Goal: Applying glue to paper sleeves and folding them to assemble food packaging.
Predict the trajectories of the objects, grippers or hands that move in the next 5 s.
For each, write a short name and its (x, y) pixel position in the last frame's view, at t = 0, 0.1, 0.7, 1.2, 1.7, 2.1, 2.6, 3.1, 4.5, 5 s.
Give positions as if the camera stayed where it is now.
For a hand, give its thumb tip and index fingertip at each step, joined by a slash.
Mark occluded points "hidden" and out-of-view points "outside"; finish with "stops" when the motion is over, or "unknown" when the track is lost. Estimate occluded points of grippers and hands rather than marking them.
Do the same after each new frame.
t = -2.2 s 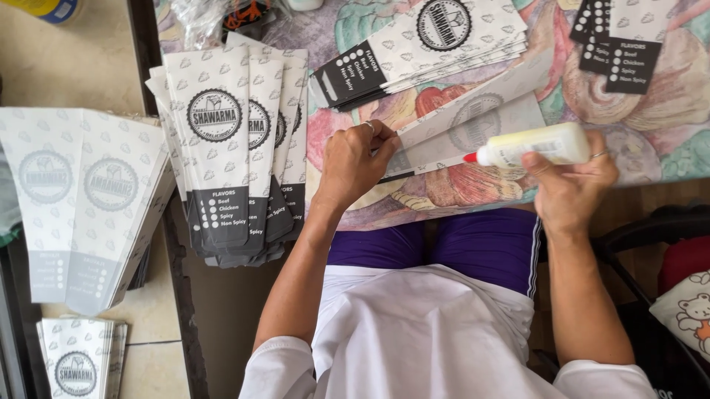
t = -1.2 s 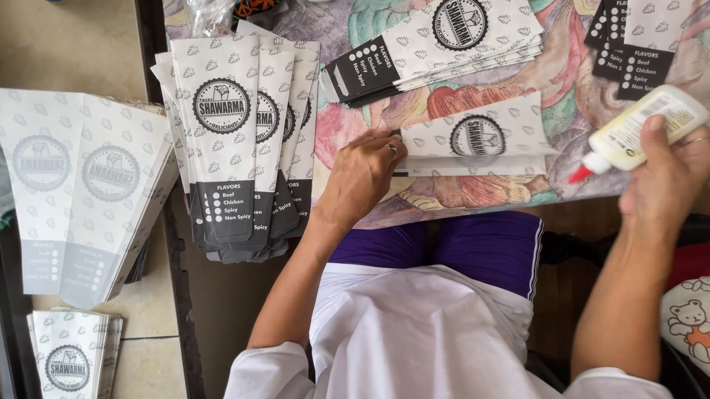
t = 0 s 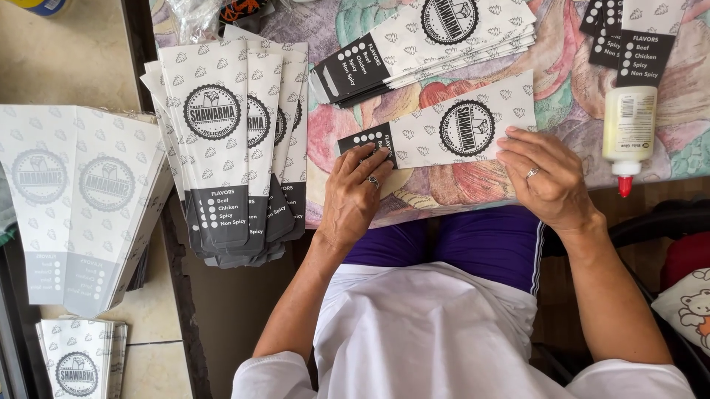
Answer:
white and black shawarma paper sleeve: (442, 133) (442, 133) (442, 133) (442, 132) (439, 132) (443, 135) (440, 134) (439, 134) (445, 165) (231, 141)
left hand: (380, 167)/(389, 163) (381, 168)/(390, 163) (377, 170)/(400, 158) (386, 190)/(389, 200) (407, 162)/(394, 174) (444, 143)/(447, 136) (350, 159)/(338, 138) (392, 156)/(382, 130) (425, 214)/(412, 187) (209, 176)/(186, 167)
right hand: (501, 149)/(498, 154) (498, 149)/(499, 153) (500, 149)/(495, 156) (474, 158)/(478, 158) (463, 155)/(483, 95) (462, 160)/(483, 84) (464, 160)/(489, 82) (482, 152)/(508, 72) (543, 117)/(568, 72) (466, 56)/(448, 54)

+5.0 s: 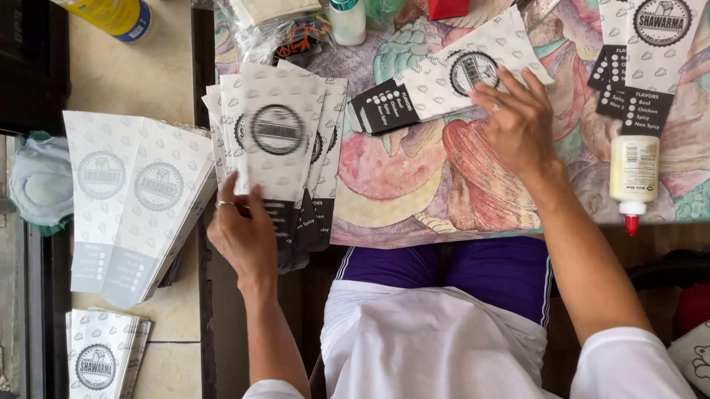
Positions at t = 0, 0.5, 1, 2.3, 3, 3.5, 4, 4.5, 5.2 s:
glue bottle with red nozzle: (633, 174) (633, 174) (682, 170) (610, 179) (438, 190) (636, 167) (630, 163) stops
white and black shawarma paper sleeve: (455, 82) (466, 159) (471, 158) (483, 154) (479, 150) (468, 162) stops
left hand: (253, 186)/(234, 176) (434, 192)/(430, 174) (429, 188)/(416, 192) (426, 164)/(413, 169) (422, 163)/(414, 165) (427, 193)/(431, 187) (432, 194)/(433, 192) (433, 197)/(434, 192) (432, 209)/(433, 191)
right hand: (486, 100)/(470, 96) (589, 162)/(582, 150) (658, 186)/(689, 178) (602, 182)/(640, 171) (436, 199)/(449, 186) (639, 156)/(650, 159) (541, 176)/(533, 179) (538, 177)/(535, 179) (519, 188)/(510, 129)

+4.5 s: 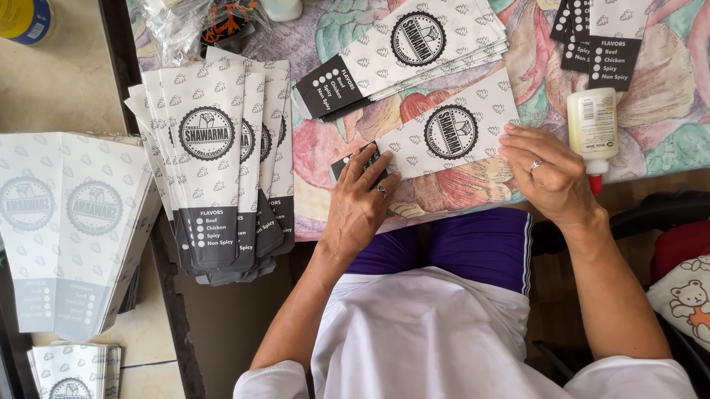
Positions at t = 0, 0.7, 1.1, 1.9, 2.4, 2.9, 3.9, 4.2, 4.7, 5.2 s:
glue bottle with red nozzle: (592, 131) (592, 131) (592, 131) (592, 131) (592, 131) (592, 131) (592, 131) (590, 134) (648, 143) (579, 153)
white and black shawarma paper sleeve: (428, 140) (428, 141) (434, 142) (429, 142) (430, 141) (426, 167) (210, 157) stops
white and black shawarma paper sleeve: (395, 54) (395, 54) (395, 54) (395, 54) (395, 54) (395, 54) (429, 146) (429, 145) (435, 144) (439, 132)
left hand: (395, 182)/(396, 176) (395, 195)/(393, 176) (433, 140)/(420, 133) (391, 178)/(385, 151) (394, 181)/(386, 152) (419, 220)/(406, 180) (398, 188)/(395, 167) (378, 186)/(394, 169) (384, 159)/(383, 162) (373, 145)/(366, 154)
right hand: (503, 147)/(498, 150) (486, 161)/(469, 97) (479, 162)/(477, 80) (483, 164)/(479, 79) (408, 207)/(399, 130) (494, 84)/(512, 63) (492, 158)/(490, 145) (581, 142)/(630, 110) (654, 147)/(685, 120) (577, 154)/(615, 153)

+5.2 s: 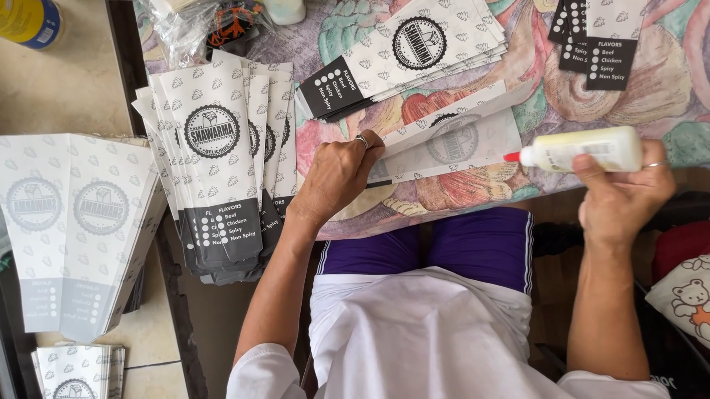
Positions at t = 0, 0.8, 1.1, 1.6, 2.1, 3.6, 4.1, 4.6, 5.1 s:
glue bottle with red nozzle: (580, 151) (414, 177) (388, 174) (584, 125) stops
white and black shawarma paper sleeve: (442, 133) (434, 132) (439, 128) (428, 145) stops
left hand: (377, 146)/(370, 154) (375, 142)/(373, 145) (379, 145)/(379, 146) (388, 180)/(392, 177) (391, 179)/(392, 185) (470, 137)/(454, 112) (352, 187)/(329, 161) (390, 180)/(381, 156) (416, 200)/(410, 162)
right hand: (578, 153)/(615, 152) (422, 180)/(447, 164) (407, 177)/(430, 150) (595, 114)/(637, 86) (495, 158)/(493, 160) (493, 168)/(485, 89) (493, 170)/(495, 83) (487, 164)/(516, 72) (485, 157)/(521, 73)

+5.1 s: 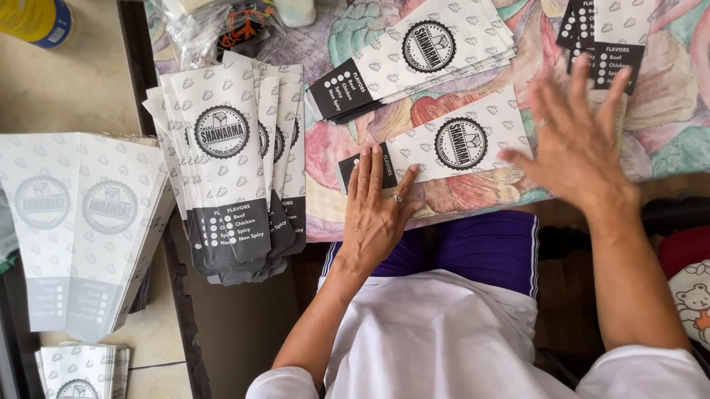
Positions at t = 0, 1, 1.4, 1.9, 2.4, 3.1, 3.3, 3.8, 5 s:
glue bottle with red nozzle: (614, 120) (614, 120) (614, 120) (599, 133) (590, 145) (574, 147) (501, 158) (414, 161) (606, 117)
white and black shawarma paper sleeve: (437, 150) (228, 156) (221, 162) stops
white and black shawarma paper sleeve: (405, 61) (406, 65) (443, 140) (444, 138) (457, 132) (455, 132) (449, 131) (451, 125) (443, 137)
left hand: (423, 201)/(418, 163) (211, 192)/(189, 188) (367, 177)/(373, 157) (406, 177)/(407, 161) (383, 146)/(381, 149) (382, 143)/(378, 150) (380, 141)/(376, 149) (382, 144)/(375, 145) (401, 174)/(400, 173)
right hand: (494, 159)/(529, 76) (457, 73)/(434, 62) (495, 163)/(488, 143) (584, 147)/(600, 135) (575, 151)/(615, 130) (567, 150)/(606, 135) (498, 161)/(527, 148) (422, 166)/(441, 147) (508, 150)/(506, 149)

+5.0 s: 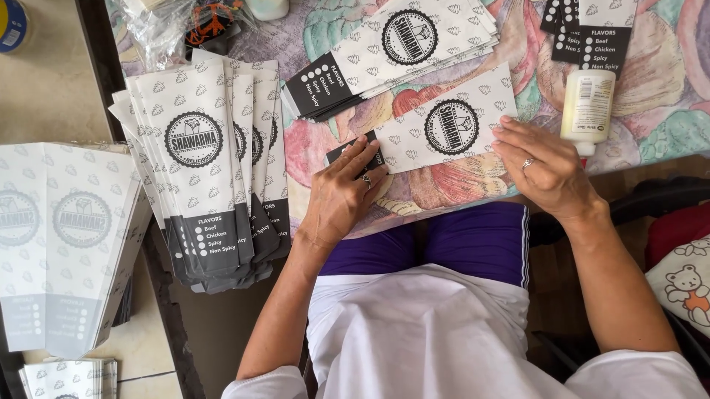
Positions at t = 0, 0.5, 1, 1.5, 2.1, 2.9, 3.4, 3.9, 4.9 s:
glue bottle with red nozzle: (588, 112) (588, 112) (588, 112) (588, 112) (588, 112) (588, 112) (588, 112) (585, 112) (588, 126)
white and black shawarma paper sleeve: (427, 133) (426, 133) (429, 136) (427, 135) (428, 140) (425, 160) (221, 160) (210, 164) (210, 164)
white and black shawarma paper sleeve: (385, 53) (385, 53) (385, 53) (385, 53) (385, 53) (385, 53) (401, 67) (427, 129) (440, 125)
left hand: (386, 173)/(385, 171) (391, 173)/(385, 170) (405, 151)/(418, 137) (362, 166)/(345, 141) (389, 168)/(380, 140) (408, 219)/(403, 171) (193, 195)/(164, 185) (375, 167)/(373, 147) (370, 138)/(368, 138)
right hand: (495, 144)/(492, 143) (491, 147)/(495, 138) (495, 155)/(490, 70) (499, 152)/(491, 68) (498, 150)/(510, 60) (491, 95)/(509, 38) (437, 82)/(425, 73) (573, 108)/(599, 84) (580, 125)/(617, 118)

